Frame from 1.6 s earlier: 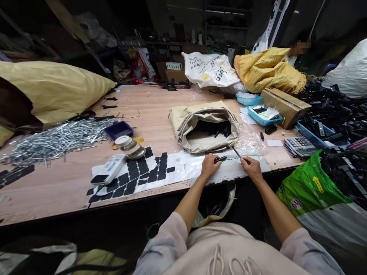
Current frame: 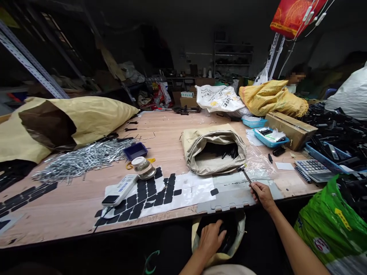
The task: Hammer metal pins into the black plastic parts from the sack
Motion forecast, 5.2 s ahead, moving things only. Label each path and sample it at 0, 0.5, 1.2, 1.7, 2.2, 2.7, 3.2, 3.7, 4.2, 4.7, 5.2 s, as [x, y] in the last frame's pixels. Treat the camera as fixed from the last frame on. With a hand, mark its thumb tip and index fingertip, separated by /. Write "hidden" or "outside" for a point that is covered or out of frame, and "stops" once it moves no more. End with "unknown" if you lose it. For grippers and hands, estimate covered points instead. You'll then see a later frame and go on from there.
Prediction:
small hammer: [248, 180] [249, 178] [250, 178] [243, 181] [238, 183] [251, 174] [249, 177] [250, 174] [251, 176] [249, 176] [243, 181]
black plastic part: hidden hidden [227, 178] [226, 180] [224, 180] [231, 196] hidden hidden hidden hidden hidden
black plastic part: hidden hidden hidden hidden hidden hidden hidden hidden [220, 154] [227, 180] [227, 179]
left hand: [225, 235]/[227, 228] [226, 154]/[226, 156] [227, 178]/[228, 176] [226, 182]/[227, 179] [227, 183]/[227, 179] [231, 201]/[231, 198] [223, 238]/[223, 235] [222, 153]/[222, 153] [221, 155]/[221, 154] [227, 182]/[226, 180] [227, 181]/[227, 179]
right hand: [251, 183]/[249, 188] [252, 182]/[250, 187] [253, 181]/[251, 186] [248, 186]/[247, 188] [244, 187]/[243, 188] [254, 178]/[251, 182] [252, 180]/[250, 183] [253, 178]/[250, 183] [253, 178]/[250, 183] [252, 180]/[250, 184] [247, 186]/[245, 187]

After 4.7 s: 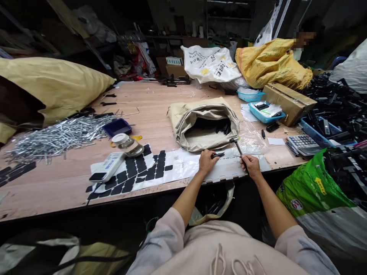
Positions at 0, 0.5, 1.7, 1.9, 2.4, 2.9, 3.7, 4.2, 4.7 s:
small hammer: [240, 151] [233, 156] [237, 152] [236, 152] [236, 151] [237, 151] [235, 154] [229, 157] [233, 154]
black plastic part: [217, 155] [218, 154] [220, 194] hidden hidden hidden hidden hidden hidden
left hand: [217, 157]/[217, 155] [218, 156]/[217, 154] [219, 200]/[219, 195] [224, 208]/[224, 199] [194, 133]/[194, 132] [198, 133]/[198, 133] [216, 157]/[217, 154] stops
right hand: [242, 155]/[240, 159] [236, 160]/[235, 162] [239, 155]/[238, 159] [238, 156]/[237, 159] [238, 155]/[237, 159] [238, 155]/[237, 159] [237, 158]/[236, 161] [233, 161]/[232, 161] [235, 159]/[235, 160]

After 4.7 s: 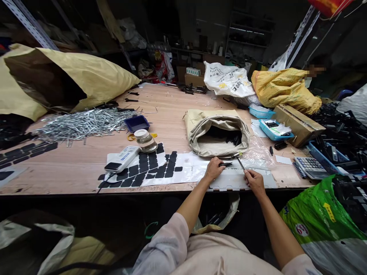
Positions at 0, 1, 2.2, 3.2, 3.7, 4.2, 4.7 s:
small hammer: [242, 166] [246, 163] [243, 167] [249, 163] stops
left hand: [224, 165]/[225, 163] [228, 142]/[227, 141] [225, 166]/[226, 164] [226, 171]/[227, 168] [217, 215]/[219, 210] [238, 137]/[236, 137] [235, 141]/[233, 141]
right hand: [244, 170]/[243, 172] [248, 167]/[245, 171] [246, 172]/[244, 172] [251, 168]/[248, 171] stops

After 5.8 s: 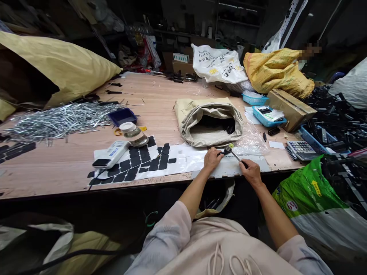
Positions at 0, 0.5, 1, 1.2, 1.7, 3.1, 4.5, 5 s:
small hammer: [236, 157] [236, 157] [245, 151] stops
black plastic part: [223, 153] [223, 153] [225, 186] hidden hidden hidden hidden hidden
black plastic part: hidden hidden hidden hidden hidden [223, 156] [225, 168] [227, 181]
left hand: [223, 154]/[223, 152] [223, 155]/[223, 153] [220, 188]/[221, 185] [209, 200]/[212, 192] [231, 128]/[230, 127] [223, 158]/[225, 156] [225, 170]/[227, 167] [228, 182]/[230, 180]
right hand: [241, 162]/[239, 161] [239, 162]/[238, 161] [246, 156]/[243, 159] stops

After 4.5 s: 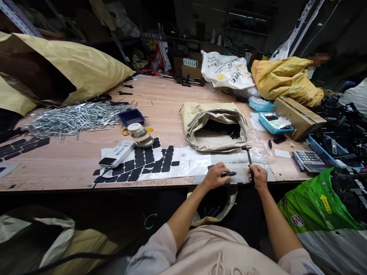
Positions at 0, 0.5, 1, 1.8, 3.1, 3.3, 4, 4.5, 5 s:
black plastic part: [228, 174] [230, 188] hidden hidden hidden hidden hidden hidden hidden
black plastic part: hidden hidden hidden [227, 161] [228, 162] [229, 192] hidden hidden hidden
black plastic part: hidden hidden hidden hidden hidden hidden hidden [232, 133] [226, 161]
left hand: [228, 176]/[230, 173] [231, 189]/[233, 187] [233, 135]/[235, 135] [225, 164]/[227, 161] [226, 166]/[228, 163] [225, 194]/[227, 189] [232, 132]/[232, 132] [231, 137]/[231, 136] [224, 164]/[227, 161]

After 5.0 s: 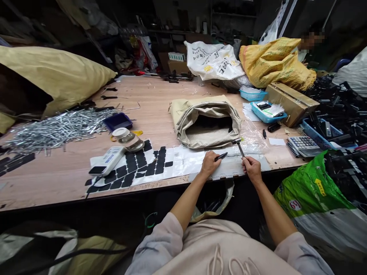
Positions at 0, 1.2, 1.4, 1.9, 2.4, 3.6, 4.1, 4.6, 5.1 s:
small hammer: [241, 152] [243, 152] [242, 154] [242, 152] [243, 152] [239, 155] [234, 157] [237, 155] [241, 151]
black plastic part: [221, 157] [221, 156] [225, 169] [223, 185] hidden hidden hidden hidden hidden
black plastic part: hidden hidden hidden hidden hidden [219, 155] [219, 154] [219, 155] [223, 194]
left hand: [219, 159]/[222, 156] [219, 158]/[222, 156] [222, 171]/[224, 168] [221, 186]/[224, 183] [229, 130]/[228, 130] [218, 157]/[219, 158] [218, 157]/[220, 158] [218, 157]/[220, 157] [219, 195]/[220, 192]

